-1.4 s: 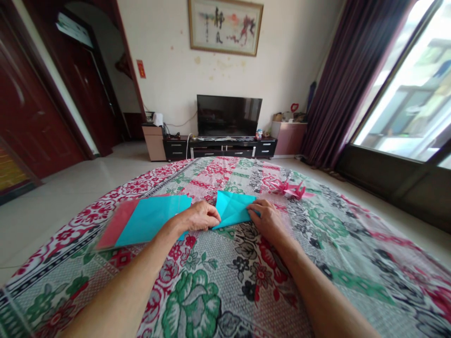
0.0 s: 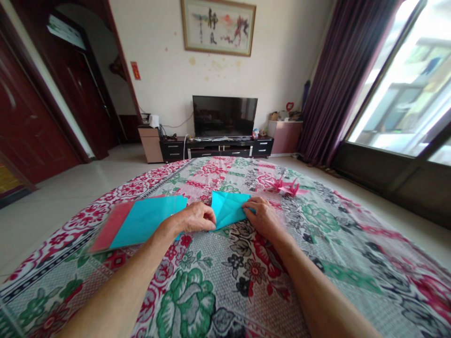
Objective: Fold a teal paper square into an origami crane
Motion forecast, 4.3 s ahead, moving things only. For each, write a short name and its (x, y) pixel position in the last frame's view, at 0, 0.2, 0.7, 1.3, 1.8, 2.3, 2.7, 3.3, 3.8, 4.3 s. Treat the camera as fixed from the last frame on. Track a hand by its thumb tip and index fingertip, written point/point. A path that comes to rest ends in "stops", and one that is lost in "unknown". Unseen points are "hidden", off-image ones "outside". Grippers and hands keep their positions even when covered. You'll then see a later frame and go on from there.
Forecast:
folded teal paper square: (228, 208) (229, 208) (228, 209) (228, 208) (229, 207) (228, 207) (228, 207) (228, 211) (229, 213) (232, 219)
left hand: (212, 228)/(214, 228) (212, 228)/(215, 228) (213, 229)/(215, 228) (212, 230)/(215, 227) (212, 229)/(224, 223) (213, 230)/(224, 226) (213, 229)/(224, 221) (218, 207)/(225, 206) (222, 216)/(236, 216) (226, 222)/(235, 222)
right hand: (245, 209)/(241, 207) (246, 209)/(241, 207) (245, 208)/(242, 207) (245, 209)/(241, 207) (245, 209)/(241, 207) (245, 209)/(242, 207) (245, 209)/(242, 207) (245, 208)/(239, 207) (240, 207)/(235, 202) (239, 221)/(240, 215)

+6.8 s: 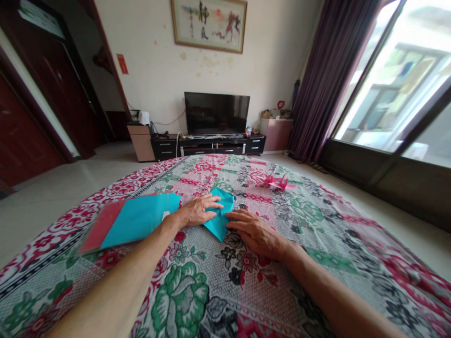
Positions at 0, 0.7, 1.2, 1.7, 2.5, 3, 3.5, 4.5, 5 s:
folded teal paper square: (219, 212) (218, 212) (215, 210) (216, 196) (222, 180) (235, 176) (227, 177) (230, 176) (231, 175)
left hand: (214, 215)/(222, 209) (214, 214)/(223, 207) (203, 204)/(209, 191) (205, 190)/(206, 178) (223, 192)/(219, 194) (227, 208)/(226, 210) (224, 204)/(219, 212) (225, 203)/(221, 212) (227, 207)/(224, 211)
right hand: (241, 231)/(224, 229) (237, 238)/(221, 233) (239, 236)/(223, 232) (237, 208)/(233, 200) (229, 196)/(227, 196) (236, 193)/(239, 194) (231, 197)/(234, 196) stops

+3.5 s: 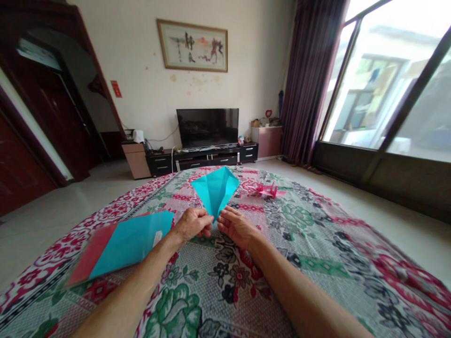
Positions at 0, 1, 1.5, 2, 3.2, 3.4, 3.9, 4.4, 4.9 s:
folded teal paper square: (216, 191) (218, 190) (219, 188) (218, 188) (219, 191) (220, 192) (223, 193) (223, 194) (225, 199)
left hand: (215, 218)/(211, 226) (215, 217)/(212, 227) (217, 221)/(216, 225) (216, 223)/(216, 227) (218, 221)/(213, 230) (218, 223)/(214, 231) (218, 224)/(212, 233) (218, 225)/(212, 233) (218, 231)/(212, 238)
right hand: (221, 211)/(224, 208) (221, 211)/(222, 209) (221, 212)/(222, 209) (220, 212)/(220, 209) (222, 210)/(228, 211) (223, 210)/(228, 212) (226, 208)/(232, 210) (227, 208)/(234, 210) (232, 205)/(237, 205)

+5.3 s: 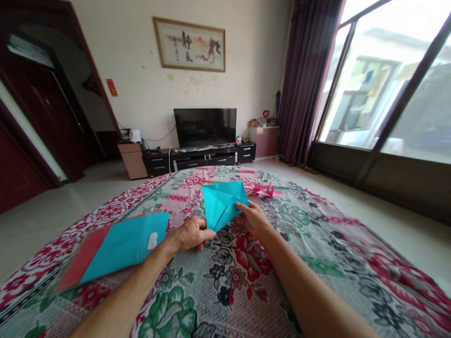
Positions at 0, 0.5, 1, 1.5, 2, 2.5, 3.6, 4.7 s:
folded teal paper square: (223, 203) (221, 211) (218, 216) stops
left hand: (215, 235)/(208, 242) (212, 241)/(207, 243) (211, 244)/(206, 247) (210, 245)/(204, 250) (210, 245)/(200, 252) (210, 245)/(198, 247) (210, 245)/(197, 250) (211, 244)/(196, 251)
right hand: (235, 203)/(237, 201) (237, 211)/(238, 204) (234, 215)/(232, 208) (232, 216)/(230, 217) (226, 221)/(229, 217) (225, 221)/(223, 220) (227, 225)/(231, 216) (243, 213)/(243, 215)

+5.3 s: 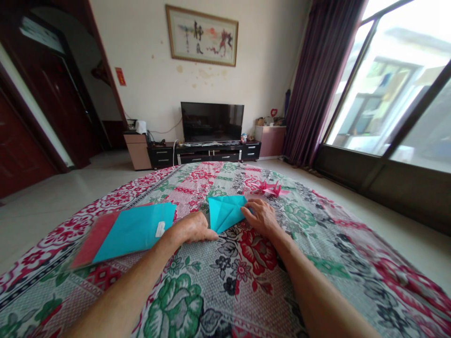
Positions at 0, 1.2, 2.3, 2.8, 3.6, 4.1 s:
left hand: (217, 237)/(203, 240) (205, 221)/(220, 217) (203, 218)/(213, 217) (202, 222)/(213, 222) (201, 220)/(209, 217) (208, 217)/(206, 221)
right hand: (243, 209)/(243, 208) (242, 213)/(243, 220) (229, 233)/(225, 233) (242, 231)/(237, 229) (236, 226)/(237, 228) (239, 219)/(244, 228)

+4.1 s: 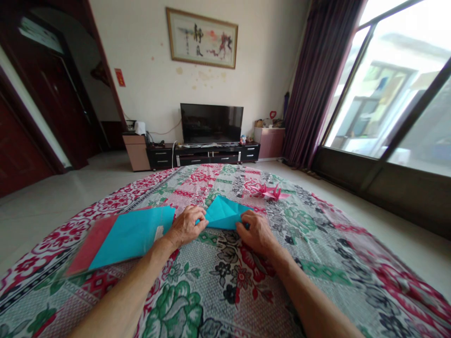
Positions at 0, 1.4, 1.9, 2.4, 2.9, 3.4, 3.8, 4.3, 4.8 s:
folded teal paper square: (225, 213) (233, 230) stops
left hand: (207, 221)/(205, 225) (212, 249)/(215, 252) (208, 248)/(212, 254) (209, 245)/(208, 250) (207, 247)/(212, 250) (202, 247)/(212, 251) (212, 248)/(211, 253) (215, 248)/(211, 253) (216, 245)/(211, 252)
right hand: (239, 223)/(244, 232) (258, 241)/(255, 244) (254, 235)/(251, 236) (253, 234)/(252, 235) (252, 233)/(252, 235) (252, 233)/(252, 235) (252, 234)/(253, 236) (253, 236)/(255, 239) (251, 232)/(254, 236)

